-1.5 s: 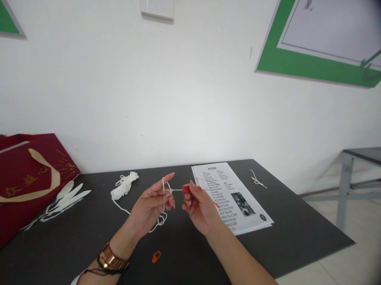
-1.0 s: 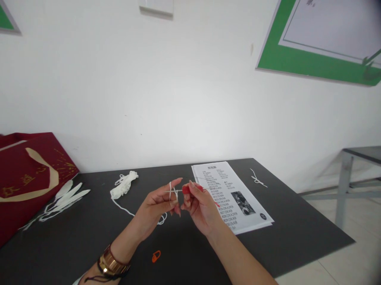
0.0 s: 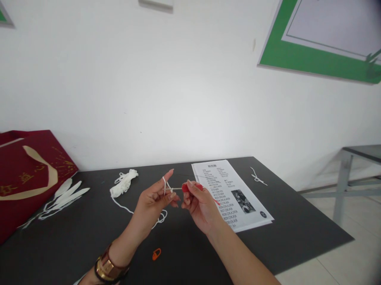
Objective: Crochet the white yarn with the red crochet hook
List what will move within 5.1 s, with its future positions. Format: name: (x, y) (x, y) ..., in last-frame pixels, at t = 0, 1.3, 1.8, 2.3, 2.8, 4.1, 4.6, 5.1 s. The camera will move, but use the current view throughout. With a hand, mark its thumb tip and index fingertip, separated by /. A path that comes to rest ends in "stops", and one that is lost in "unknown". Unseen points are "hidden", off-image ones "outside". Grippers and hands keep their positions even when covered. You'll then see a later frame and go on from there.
red crochet hook: (187, 188) (186, 187) (186, 187) (185, 188) (187, 186) (198, 188) (202, 187) (191, 190)
white yarn strand: (167, 187) (162, 188) (163, 187) (163, 190) (162, 186) (158, 186) (160, 186) (171, 191)
left hand: (175, 192)/(171, 170) (170, 193)/(163, 166) (173, 194)/(169, 168) (170, 196)/(173, 179) (171, 188)/(166, 174) (173, 189)/(159, 168) (171, 189)/(162, 170) (185, 203)/(175, 175)
right hand: (189, 182)/(185, 186) (191, 180)/(184, 184) (191, 180)/(189, 186) (189, 181)/(188, 187) (192, 180)/(190, 185) (201, 184)/(199, 188) (205, 181)/(203, 187) (182, 189)/(179, 186)

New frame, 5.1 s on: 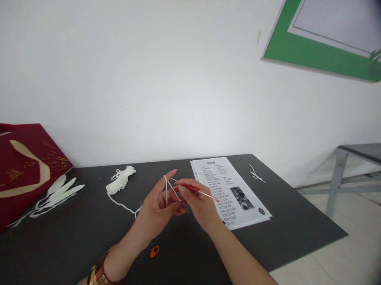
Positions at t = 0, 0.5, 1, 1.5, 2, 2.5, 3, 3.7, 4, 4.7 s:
red crochet hook: (190, 188) (193, 187) (195, 188) (199, 194) (199, 195) (199, 195) (193, 186) (185, 188) (181, 201) (182, 187)
white yarn strand: (170, 188) (173, 189) (172, 188) (157, 183) (158, 184) (157, 183) (158, 183) (156, 184) (158, 184) (160, 186)
left hand: (185, 201)/(174, 172) (185, 200)/(178, 178) (184, 198)/(177, 179) (171, 187)/(156, 167) (172, 188)/(158, 167) (172, 187)/(157, 166) (171, 188)/(158, 167) (169, 186)/(154, 166) (169, 188)/(155, 169) (170, 192)/(167, 165)
right hand: (182, 187)/(179, 184) (181, 190)/(184, 185) (183, 185)/(183, 180) (198, 188)/(188, 191) (194, 190)/(187, 189) (195, 190)/(188, 190) (190, 184)/(186, 184) (184, 187)/(180, 186) (178, 199)/(169, 192) (183, 187)/(181, 184)

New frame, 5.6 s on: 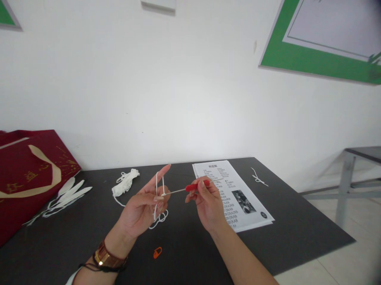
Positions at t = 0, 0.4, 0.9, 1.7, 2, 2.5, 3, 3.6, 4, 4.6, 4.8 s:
red crochet hook: (196, 186) (189, 191) (184, 190) (191, 190) (196, 184) (195, 184) (197, 182) (198, 186) stops
white yarn strand: (161, 191) (162, 193) (165, 195) (170, 190) (175, 193) (169, 198) (183, 197) (179, 193) (185, 198) (185, 197) (184, 192)
left hand: (163, 200)/(169, 168) (168, 195)/(169, 168) (176, 206)/(165, 167) (182, 201)/(175, 172) (161, 190)/(174, 185) (151, 179)/(155, 179) (178, 180)/(186, 188) (162, 181)/(173, 170) (185, 190)/(179, 207) (184, 192)/(190, 201) (181, 188)/(187, 192)
right hand: (200, 180)/(197, 184) (192, 186)/(188, 191) (190, 183)/(186, 187) (183, 191)/(183, 185) (192, 188)/(192, 185) (193, 185)/(192, 185) (194, 185)/(192, 186) (194, 188)/(195, 190) (194, 189)/(194, 189) (199, 189)/(198, 191) (195, 188)/(194, 189)

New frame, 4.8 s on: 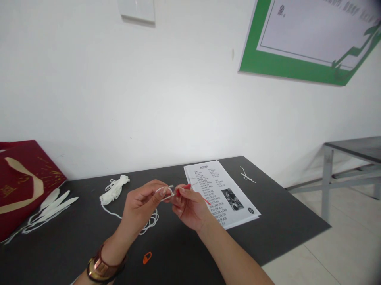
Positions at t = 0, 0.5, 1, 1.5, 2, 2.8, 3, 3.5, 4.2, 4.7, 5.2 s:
red crochet hook: (185, 188) (182, 193) (188, 190) (188, 192) (184, 199) (182, 197) (185, 189) (173, 203) (179, 192) (171, 211) (173, 186)
white yarn strand: (168, 194) (164, 189) (169, 190) (167, 185) (164, 187) (160, 185) (160, 184) (154, 184) (153, 182) (156, 183) (156, 190)
left hand: (165, 191)/(171, 194) (163, 188)/(168, 196) (170, 189)/(166, 202) (170, 189)/(172, 180) (169, 190)/(170, 178) (166, 188)/(163, 171) (166, 188)/(161, 169) (159, 186)/(154, 171) (157, 187)/(153, 169) (158, 187)/(155, 170) (155, 191)/(161, 179)
right hand: (180, 189)/(179, 191) (172, 191)/(168, 185) (175, 188)/(178, 184) (174, 186)/(177, 184) (174, 193)/(168, 186) (174, 193)/(172, 189) (177, 186)/(176, 184) (169, 200)/(162, 191) (173, 191)/(169, 187) (168, 207)/(159, 196) (177, 182)/(173, 184)

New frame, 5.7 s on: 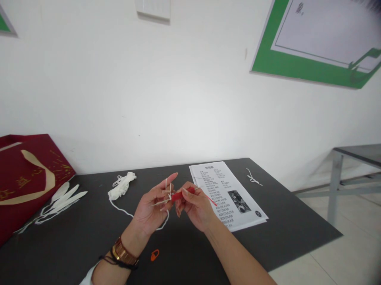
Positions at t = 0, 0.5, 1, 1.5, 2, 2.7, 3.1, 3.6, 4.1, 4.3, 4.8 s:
red crochet hook: (181, 193) (184, 186) (186, 186) (193, 185) (189, 192) (191, 185) (195, 185) (192, 186) (188, 185) stops
white yarn strand: (168, 192) (170, 186) (169, 187) (167, 183) (165, 182) (163, 186) (162, 188) (163, 188) (171, 190) stops
left hand: (171, 193)/(177, 176) (173, 192)/(174, 169) (172, 192)/(173, 169) (173, 188)/(168, 166) (173, 187)/(166, 166) (161, 192)/(172, 169) (159, 192)/(172, 171) (165, 189)/(172, 171) (173, 196)/(178, 175) stops
right hand: (184, 188)/(183, 195) (189, 181)/(182, 185) (189, 182)/(186, 185) (193, 182)/(189, 182) (185, 194)/(181, 187) (193, 183)/(189, 183) (196, 182)/(193, 184) (195, 182)/(190, 186) (190, 183)/(186, 185) stops

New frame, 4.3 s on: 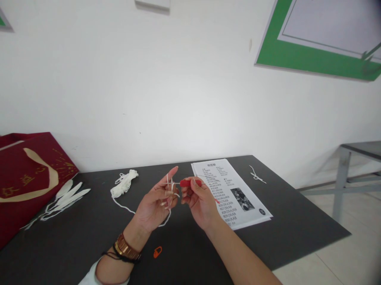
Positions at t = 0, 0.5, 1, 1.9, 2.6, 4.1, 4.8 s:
red crochet hook: (189, 183) (189, 183) (190, 183) (185, 203) (195, 184) (188, 185) (189, 184)
white yarn strand: (171, 187) (171, 187) (169, 186) (167, 181) (162, 186) (169, 188) (171, 187)
left hand: (172, 193)/(176, 169) (174, 193)/(177, 170) (173, 193)/(174, 166) (171, 186)/(169, 166) (157, 189)/(172, 169) (170, 191)/(176, 170) (175, 191)/(179, 174)
right hand: (193, 179)/(187, 181) (192, 179)/(187, 181) (194, 178)/(188, 181) (182, 200)/(173, 189) (196, 181)/(191, 183) (192, 178)/(186, 184) (194, 178)/(188, 182)

